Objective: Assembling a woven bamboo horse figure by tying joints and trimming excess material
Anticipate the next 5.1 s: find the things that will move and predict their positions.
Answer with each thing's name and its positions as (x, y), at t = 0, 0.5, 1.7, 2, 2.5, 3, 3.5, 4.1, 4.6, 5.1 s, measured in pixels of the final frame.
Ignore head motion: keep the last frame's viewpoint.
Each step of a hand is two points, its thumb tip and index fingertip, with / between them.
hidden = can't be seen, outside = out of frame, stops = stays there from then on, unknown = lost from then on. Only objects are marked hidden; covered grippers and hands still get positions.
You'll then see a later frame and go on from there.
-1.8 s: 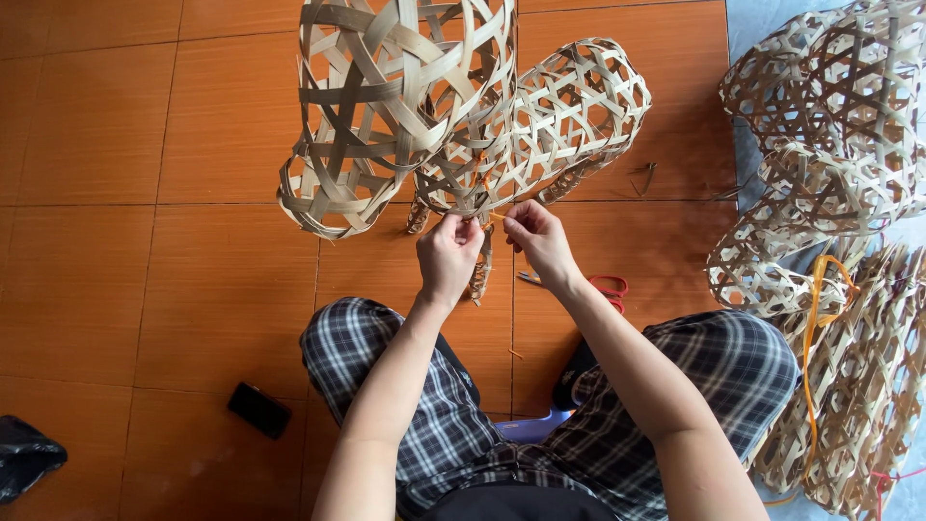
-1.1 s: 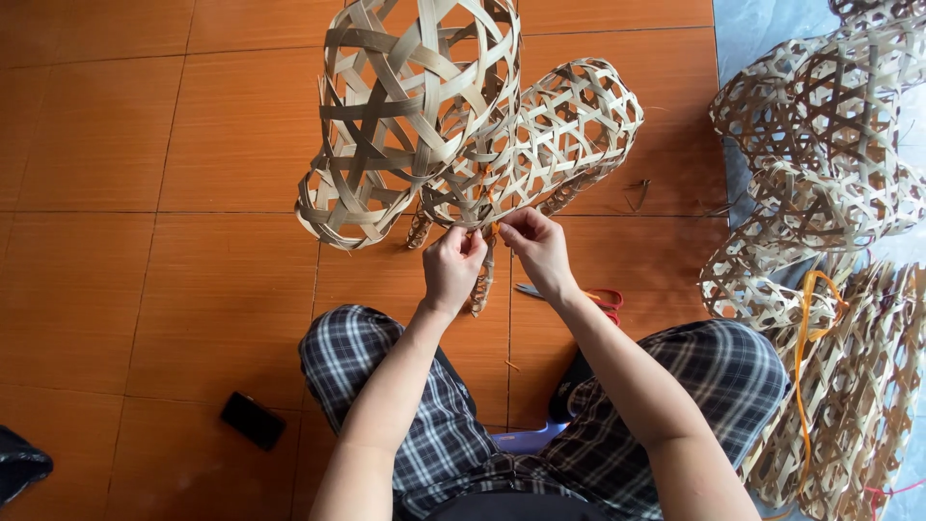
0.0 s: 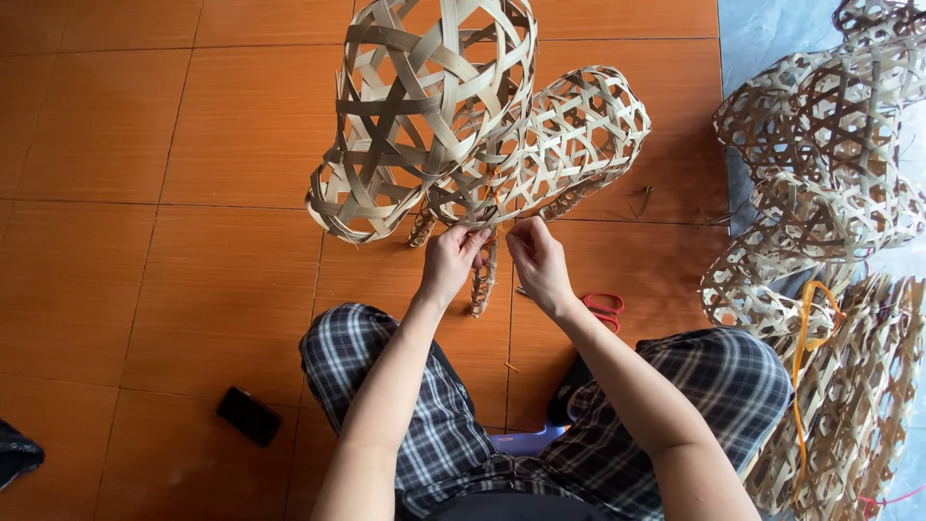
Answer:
thin orange tying strip: (509, 232) (507, 228) (503, 240) (549, 282) (588, 289) (580, 268) (580, 268) (569, 266) (568, 274) (559, 272)
left hand: (489, 231)/(489, 234) (487, 228)/(488, 236) (491, 234)/(476, 225) (490, 234)/(477, 228) (496, 263)/(489, 258) (462, 238)/(461, 235) (474, 241)/(468, 230) (480, 240)/(474, 239) (479, 238)/(476, 237) (483, 240)/(482, 234)
right hand: (512, 236)/(513, 234) (514, 238)/(515, 236) (477, 258)/(500, 259) (481, 257)/(503, 257) (509, 265)/(507, 264) (518, 238)/(518, 234) (518, 235)/(517, 231) (510, 237)/(512, 230) stops

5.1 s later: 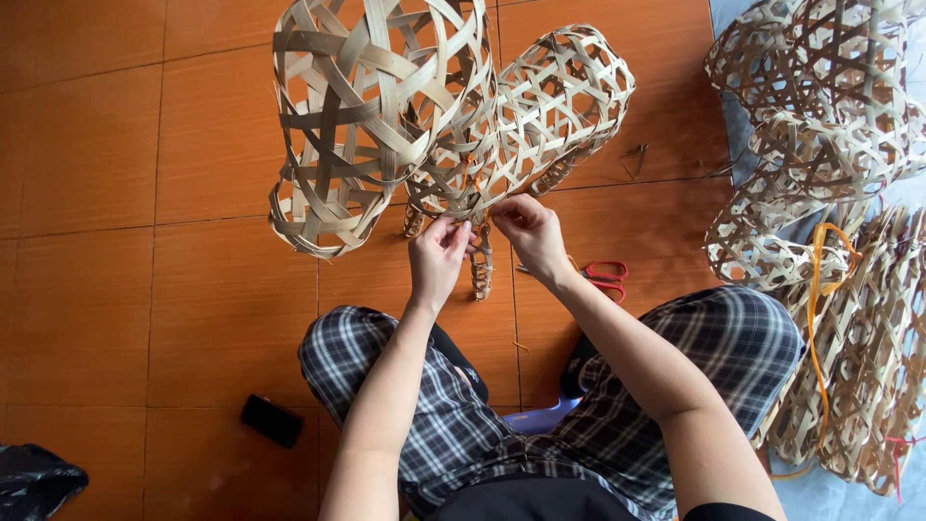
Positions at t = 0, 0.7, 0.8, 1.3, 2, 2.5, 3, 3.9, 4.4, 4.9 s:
thin orange tying strip: (550, 246) (492, 227) (493, 227) (546, 250) (508, 293) (498, 306) (492, 315) (479, 310) (500, 309) (499, 300)
left hand: (468, 223)/(467, 217) (466, 224)/(466, 219) (465, 223)/(466, 219) (466, 221)/(466, 222) (463, 220)/(462, 222) (464, 218)/(458, 219) (470, 221)/(471, 215) (450, 223)/(451, 224) stops
right hand: (494, 219)/(492, 211) (490, 217)/(501, 212) (489, 216)/(500, 212) (481, 222)/(493, 204) (482, 220)/(504, 195) (482, 220)/(504, 197) (482, 218)/(505, 189) (479, 223)/(493, 196) (479, 235)/(492, 232) (480, 244)/(487, 251)

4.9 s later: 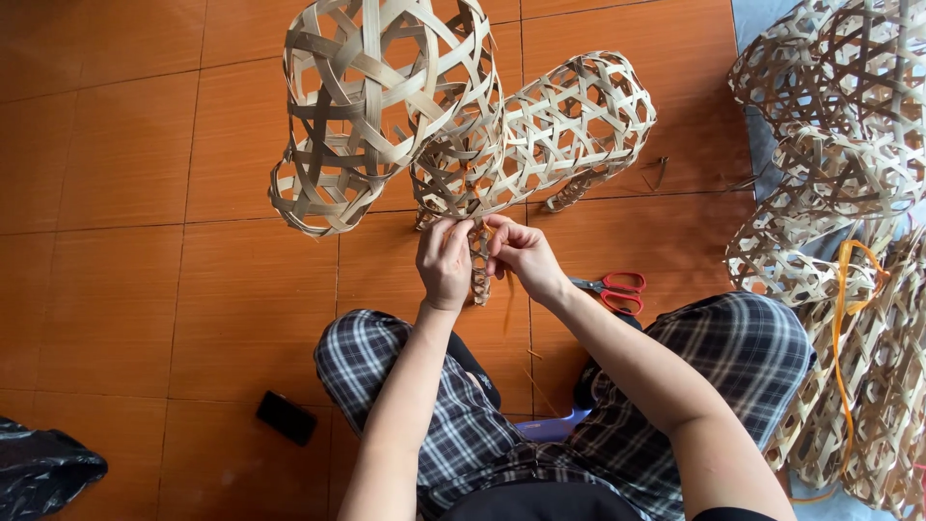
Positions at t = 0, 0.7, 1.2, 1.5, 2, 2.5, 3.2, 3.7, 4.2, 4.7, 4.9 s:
thin orange tying strip: (509, 304) (512, 308) (523, 307) (525, 290) (524, 286) (525, 289) (523, 290) (518, 296) (489, 214) (497, 220) (498, 206)
left hand: (463, 227)/(473, 223) (468, 222)/(468, 219) (465, 222)/(464, 217) (465, 223)/(467, 215) (460, 220)/(467, 212) (463, 217)/(464, 212) (460, 214)/(460, 213) (452, 212)/(454, 214) (443, 223)/(446, 228) (459, 228)/(464, 225) (461, 226)/(466, 228)
right hand: (492, 249)/(499, 256) (485, 253)/(494, 259) (492, 257)/(490, 266) (495, 252)/(493, 263) (493, 245)/(497, 256) (493, 247)/(498, 260) (487, 246)/(494, 260) (492, 229)/(494, 232) (488, 219)/(492, 207) (482, 221)/(483, 220) (486, 218)/(487, 218)

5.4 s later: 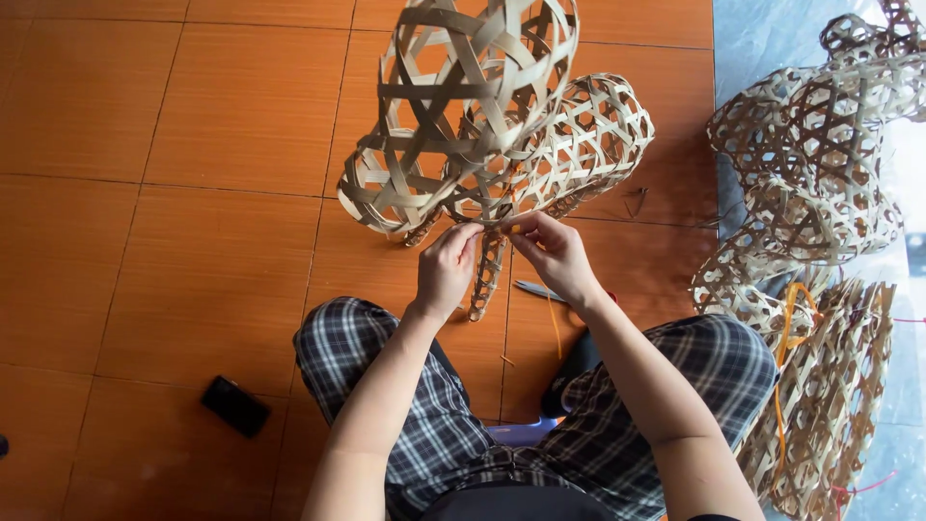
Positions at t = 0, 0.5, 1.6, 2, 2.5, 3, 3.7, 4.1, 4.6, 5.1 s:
thin orange tying strip: (551, 307) (504, 237) (509, 241) (524, 249) (521, 253) (506, 216) (494, 234) (489, 234) (557, 270) (488, 240)
left hand: (472, 234)/(481, 227) (478, 238)/(483, 230) (478, 239)/(481, 235) (478, 229)/(486, 228) (481, 231)/(488, 228) (478, 231)/(485, 235) (486, 234)/(486, 229) (483, 232)/(481, 228) (484, 235)/(483, 232) (491, 229)/(483, 230)

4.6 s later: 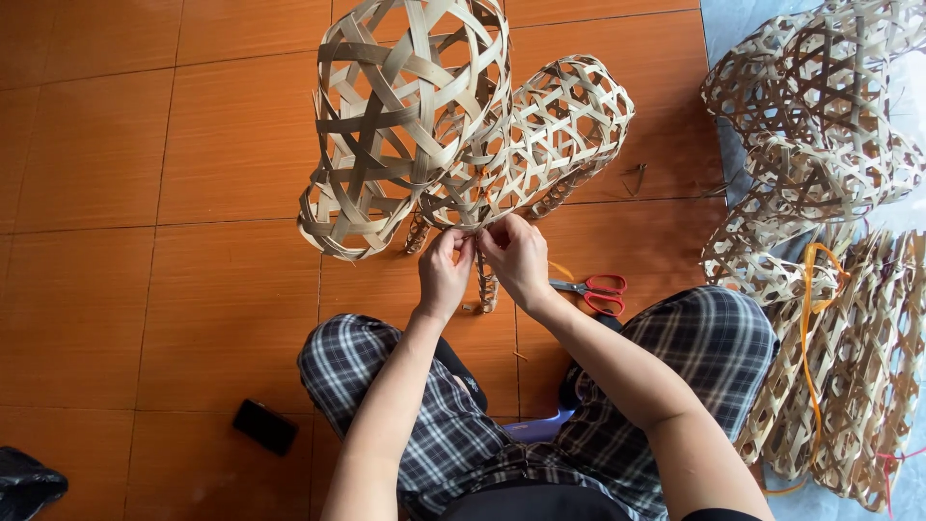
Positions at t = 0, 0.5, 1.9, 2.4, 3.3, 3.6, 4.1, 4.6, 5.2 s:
woven bamboo horse figure: (470, 145) (470, 143) (469, 136) (466, 136) (456, 127) (454, 131) (446, 148) (465, 153) (464, 156)
thin orange tying strip: (547, 263) (473, 241) (474, 233) (474, 231) (539, 262) (493, 216) (550, 260) (423, 316) (372, 304)
left hand: (471, 237)/(469, 233) (476, 229)/(470, 231) (462, 227)/(469, 207) (460, 226)/(471, 221) (438, 224)/(451, 231) (454, 226)/(458, 236) (481, 228)/(474, 221) (489, 212)/(484, 212) (483, 227)/(475, 223)
right hand: (483, 233)/(492, 239) (482, 237)/(484, 228) (480, 224)/(488, 220) (480, 221)/(485, 219) (516, 213)/(521, 234) (508, 223)/(508, 245) (469, 262)/(471, 264) (487, 199)/(475, 200) (487, 227)/(491, 221)

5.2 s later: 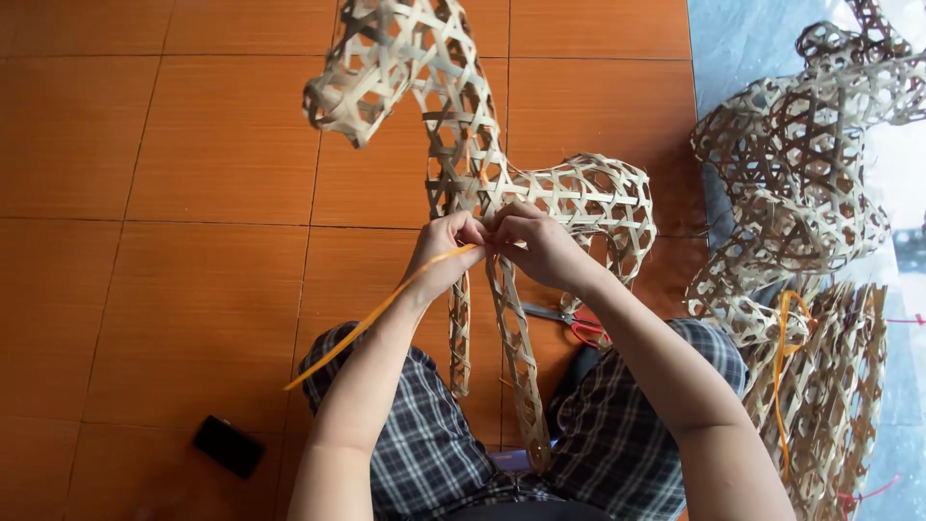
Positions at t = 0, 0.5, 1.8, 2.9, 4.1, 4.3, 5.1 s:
woven bamboo horse figure: (477, 181) (480, 186) (481, 189) (480, 185) (486, 184) (487, 182) (462, 136)
thin orange tying strip: (376, 313) (483, 351) (388, 323) (559, 213) (607, 195) (559, 202) (450, 280)
left hand: (488, 248)/(481, 243) (479, 235)/(478, 238) (476, 249)/(469, 261) (482, 238)/(488, 235) (484, 254)/(484, 253) (491, 257)/(489, 263) (467, 256)/(455, 238)
right hand: (495, 247)/(499, 241) (492, 236)/(485, 233) (508, 244)/(507, 247) (499, 240)/(491, 240) (493, 244)/(485, 238) (500, 217)/(505, 210) (488, 327)/(490, 329)

